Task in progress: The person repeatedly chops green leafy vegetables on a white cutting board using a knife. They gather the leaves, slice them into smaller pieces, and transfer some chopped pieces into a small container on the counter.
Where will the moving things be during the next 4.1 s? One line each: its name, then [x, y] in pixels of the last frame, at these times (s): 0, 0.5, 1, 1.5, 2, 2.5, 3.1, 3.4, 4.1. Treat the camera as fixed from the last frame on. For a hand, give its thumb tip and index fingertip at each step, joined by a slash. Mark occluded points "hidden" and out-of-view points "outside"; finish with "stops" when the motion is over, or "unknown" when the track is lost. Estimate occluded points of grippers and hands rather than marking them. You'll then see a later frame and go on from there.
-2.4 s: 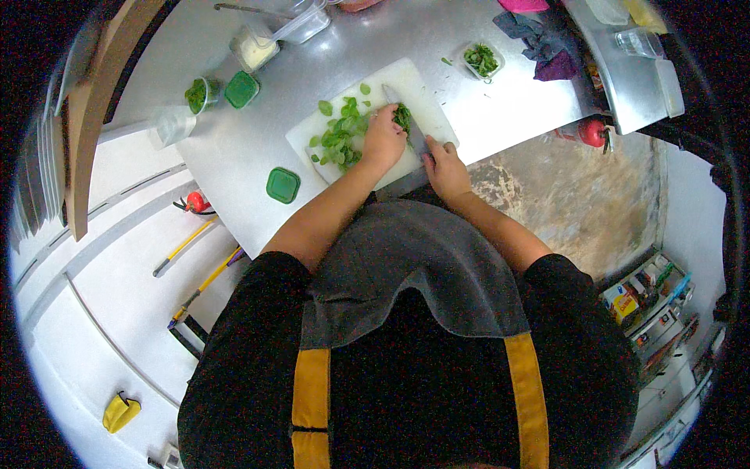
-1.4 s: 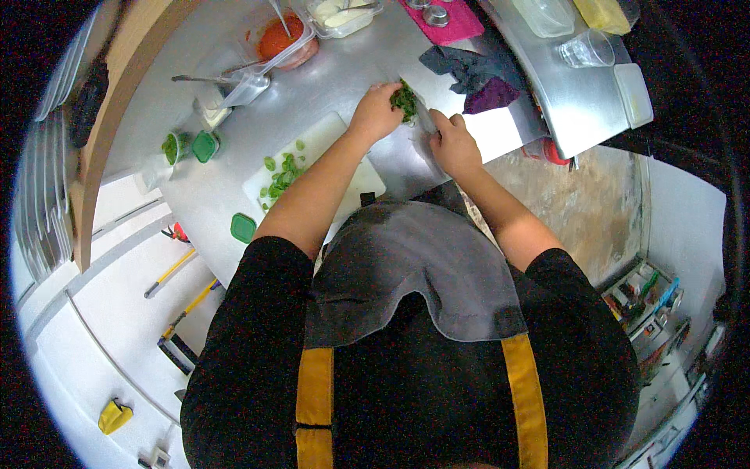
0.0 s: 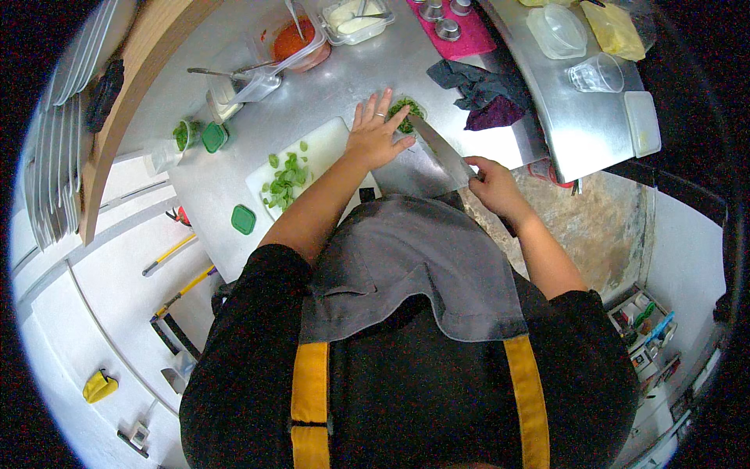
chef's knife with wooden handle: [451, 161] [461, 146] [444, 134] [367, 149] [343, 154] stops
stacked bunch of green leaves: hidden hidden hidden hidden hidden [284, 205] [281, 213] [282, 201] [281, 221]
left hand: [412, 140]/[408, 108] [410, 134]/[403, 110] [394, 125]/[390, 113] [295, 223]/[289, 217] [301, 207]/[299, 207] [282, 208]/[288, 210] [280, 215]/[283, 218] [282, 204]/[287, 205] [278, 224]/[281, 221]
right hand: [472, 181]/[466, 161] [479, 182]/[476, 156] [469, 167]/[465, 143] [404, 165]/[395, 148] [336, 191]/[333, 179] [319, 193]/[323, 187] [307, 197]/[312, 191] [282, 204]/[288, 201] [311, 159]/[324, 149]

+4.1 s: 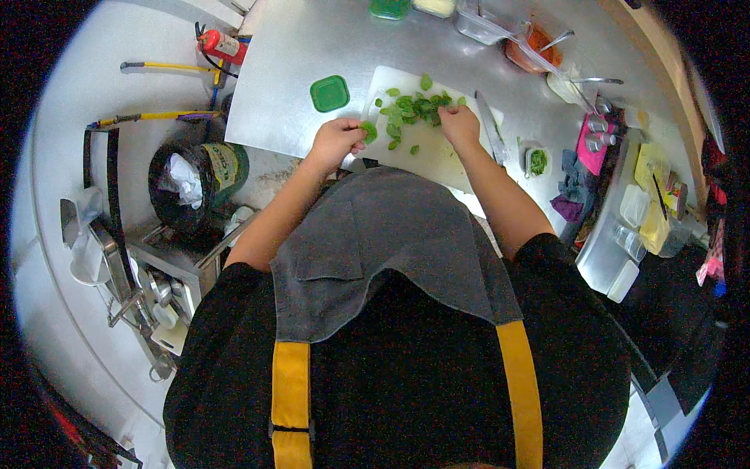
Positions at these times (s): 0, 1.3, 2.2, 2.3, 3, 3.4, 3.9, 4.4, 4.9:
stacked bunch of green leaves: [368, 131] [427, 112] [410, 120] [410, 120] [416, 118] [393, 137] [367, 141] [389, 112] [402, 123]
left hand: [364, 131]/[366, 130] [418, 110]/[422, 108] [403, 110]/[406, 116] [403, 110]/[405, 116] [410, 123]/[407, 123] [393, 142]/[391, 141] [364, 140]/[364, 138] [386, 115]/[388, 113] [399, 126]/[394, 120]
right hand: [436, 110]/[449, 114] [432, 113]/[435, 113] [422, 114]/[421, 118] [422, 114]/[421, 117] [419, 122]/[423, 120] [396, 137]/[399, 135] [428, 102]/[433, 98] [415, 105]/[418, 107] [408, 131]/[411, 130]

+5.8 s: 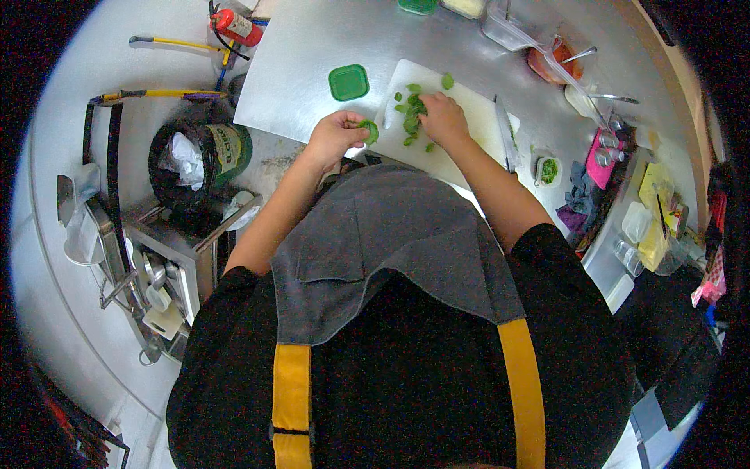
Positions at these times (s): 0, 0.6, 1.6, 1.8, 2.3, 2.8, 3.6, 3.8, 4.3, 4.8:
stacked bunch of green leaves: [368, 131] [412, 100] [455, 105] [451, 103] [446, 110] [442, 101] [448, 114] [443, 114] [448, 125] [437, 114]
left hand: [368, 132]/[365, 123] [413, 104]/[407, 93] [452, 100]/[449, 91] [448, 100]/[444, 90] [440, 105]/[438, 97] [438, 99]/[436, 91] [446, 106]/[444, 102] [441, 107]/[439, 104] [446, 118]/[447, 117] [436, 113]/[433, 106]
right hand: [423, 113]/[425, 102] [454, 105]/[455, 104] [461, 103]/[458, 107] [455, 105]/[454, 109] [469, 104]/[468, 104] [453, 123]/[456, 122] [454, 109]/[457, 111] [456, 108]/[457, 108] [451, 113]/[453, 111] [461, 109]/[458, 111]

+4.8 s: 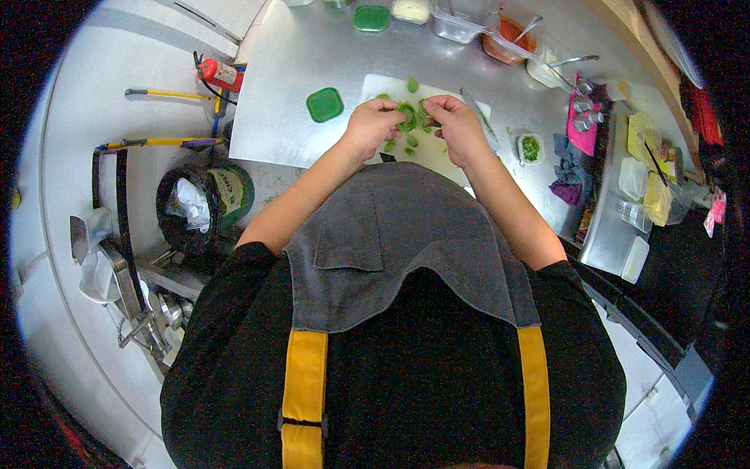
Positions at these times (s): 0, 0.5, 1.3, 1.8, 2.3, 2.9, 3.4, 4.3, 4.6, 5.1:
stacked bunch of green leaves: [407, 116] [416, 118] [339, 145] [331, 146] [396, 116] [437, 135] [461, 156] [460, 142] [457, 147] [457, 149]
left hand: [405, 115]/[402, 110] [411, 117]/[410, 114] [336, 142]/[335, 138] [329, 143]/[327, 140] [392, 109]/[390, 105] [438, 135]/[437, 129] [458, 147]/[459, 147] [459, 141]/[459, 136] [455, 145]/[456, 140] [456, 146]/[457, 142]
right hand: [424, 104]/[423, 108] [416, 114]/[422, 110] [425, 106]/[425, 101] [413, 84]/[419, 81] [404, 106]/[402, 106] [442, 137]/[444, 132] [470, 154]/[468, 151] [467, 143]/[465, 139] [461, 143]/[460, 140] [458, 148]/[459, 146]

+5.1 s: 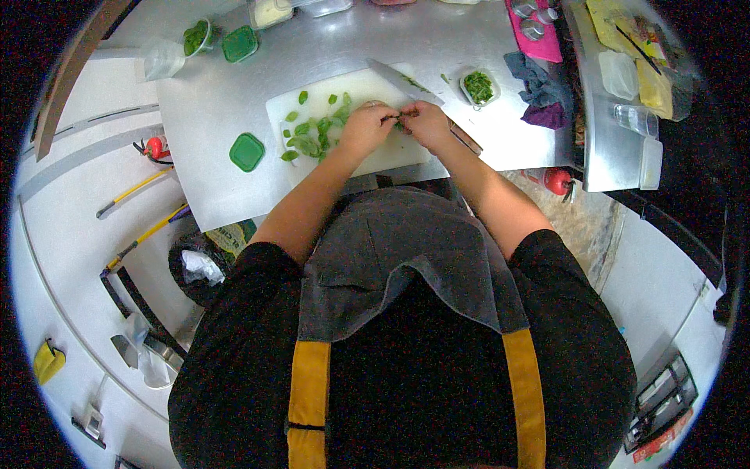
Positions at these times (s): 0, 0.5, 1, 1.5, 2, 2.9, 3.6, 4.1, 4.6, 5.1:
chef's knife with wooden handle: [422, 96] [422, 96] [421, 114] [414, 119] [411, 123] [409, 122] stops
right hand: [402, 117]/[404, 114] [423, 121]/[423, 108] [436, 144]/[440, 131] [425, 152]/[431, 149] [422, 155]/[427, 152] stops

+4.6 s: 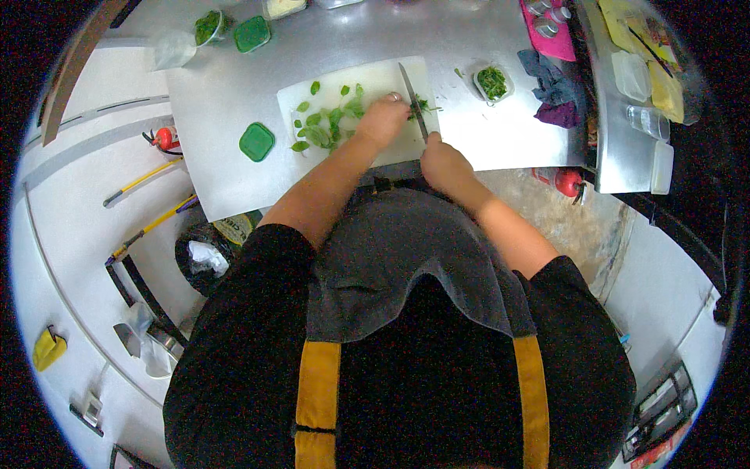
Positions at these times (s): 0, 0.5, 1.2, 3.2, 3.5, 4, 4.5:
chef's knife with wooden handle: [420, 117] [418, 119] [416, 119] [406, 121] [427, 106] [418, 87] [397, 76]
small green leaves: hidden hidden hidden [278, 159] [278, 159] [264, 175] [257, 161]
left hand: [407, 115]/[402, 115] [405, 115]/[406, 111] [403, 114]/[401, 113] [386, 121]/[391, 113] [321, 133]/[323, 123] [304, 143]/[303, 138] [320, 133]/[317, 124]
right hand: [430, 152]/[434, 147] [429, 152]/[434, 147] [426, 153]/[431, 148] [418, 153]/[425, 149] [440, 134]/[447, 124] [439, 109]/[440, 94] [330, 87]/[323, 85]

